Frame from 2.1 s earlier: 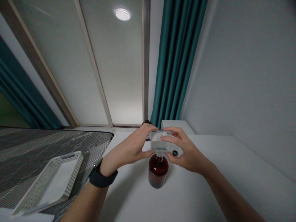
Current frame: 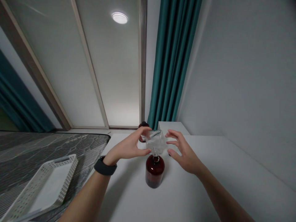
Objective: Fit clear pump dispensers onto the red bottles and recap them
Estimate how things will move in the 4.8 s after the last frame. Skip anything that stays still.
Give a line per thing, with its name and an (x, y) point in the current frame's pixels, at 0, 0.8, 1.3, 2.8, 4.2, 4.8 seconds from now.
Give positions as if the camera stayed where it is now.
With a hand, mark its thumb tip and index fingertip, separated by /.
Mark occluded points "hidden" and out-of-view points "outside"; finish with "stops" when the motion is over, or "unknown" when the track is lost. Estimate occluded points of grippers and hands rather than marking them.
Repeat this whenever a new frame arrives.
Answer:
clear square bottle: (156, 142) (148, 132) (147, 131) (152, 130) (153, 133) (154, 133)
open dark red bottle: (154, 171) (153, 163) (152, 156) stops
left hand: (151, 150)/(153, 130) (146, 138)/(145, 124) (145, 137)/(142, 124) (149, 139)/(151, 121) (148, 142)/(151, 123) (148, 143)/(151, 124)
right hand: (169, 149)/(168, 132) (155, 166)/(155, 150) (153, 157)/(154, 144) (157, 133)/(157, 123) (158, 140)/(158, 125) (157, 140)/(157, 125)

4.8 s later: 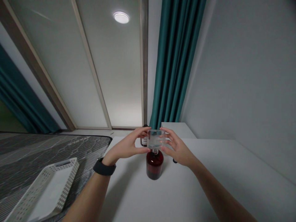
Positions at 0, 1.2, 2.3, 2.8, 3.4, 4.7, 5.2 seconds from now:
left hand: (150, 150)/(153, 129) (151, 153)/(154, 130) (151, 155)/(155, 132) (151, 156)/(155, 133) (151, 157)/(155, 133) (149, 147)/(152, 131) (150, 151)/(152, 129)
right hand: (160, 147)/(160, 129) (161, 150)/(161, 131) (162, 153)/(162, 135) (162, 154)/(163, 136) (162, 155)/(163, 136) (159, 145)/(161, 129) (159, 148)/(161, 130)

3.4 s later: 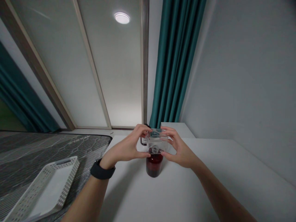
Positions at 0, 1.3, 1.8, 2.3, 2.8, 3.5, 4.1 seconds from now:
left hand: (151, 156)/(155, 132) (149, 146)/(152, 130) (150, 149)/(152, 128) (151, 154)/(153, 130) (151, 155)/(154, 131) (151, 155)/(154, 132) (151, 147)/(153, 129)
right hand: (162, 153)/(163, 135) (159, 144)/(161, 129) (159, 147)/(161, 129) (161, 152)/(161, 132) (161, 154)/(162, 135) (161, 154)/(161, 135) (160, 145)/(161, 128)

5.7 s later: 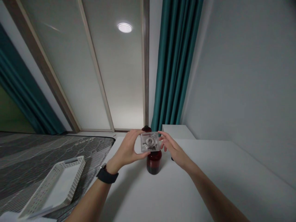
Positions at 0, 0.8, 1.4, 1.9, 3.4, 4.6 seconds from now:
clear square bottle: (150, 142) (133, 155) (135, 159) (146, 166) (153, 172) (154, 173)
open dark red bottle: (154, 161) (153, 162) (153, 156) (154, 150) stops
clear pump dispenser: hidden (179, 153) (179, 153) (179, 153) (179, 151) (170, 158)
left hand: (148, 151)/(147, 134) (134, 157)/(130, 149) (137, 160)/(133, 150) (145, 170)/(144, 157) (150, 178)/(151, 166) (152, 182)/(151, 165)
right hand: (162, 138)/(157, 133) (159, 169)/(153, 168) (157, 169)/(151, 162) (168, 161)/(163, 156) (179, 155)/(181, 153) (168, 157)/(164, 157)

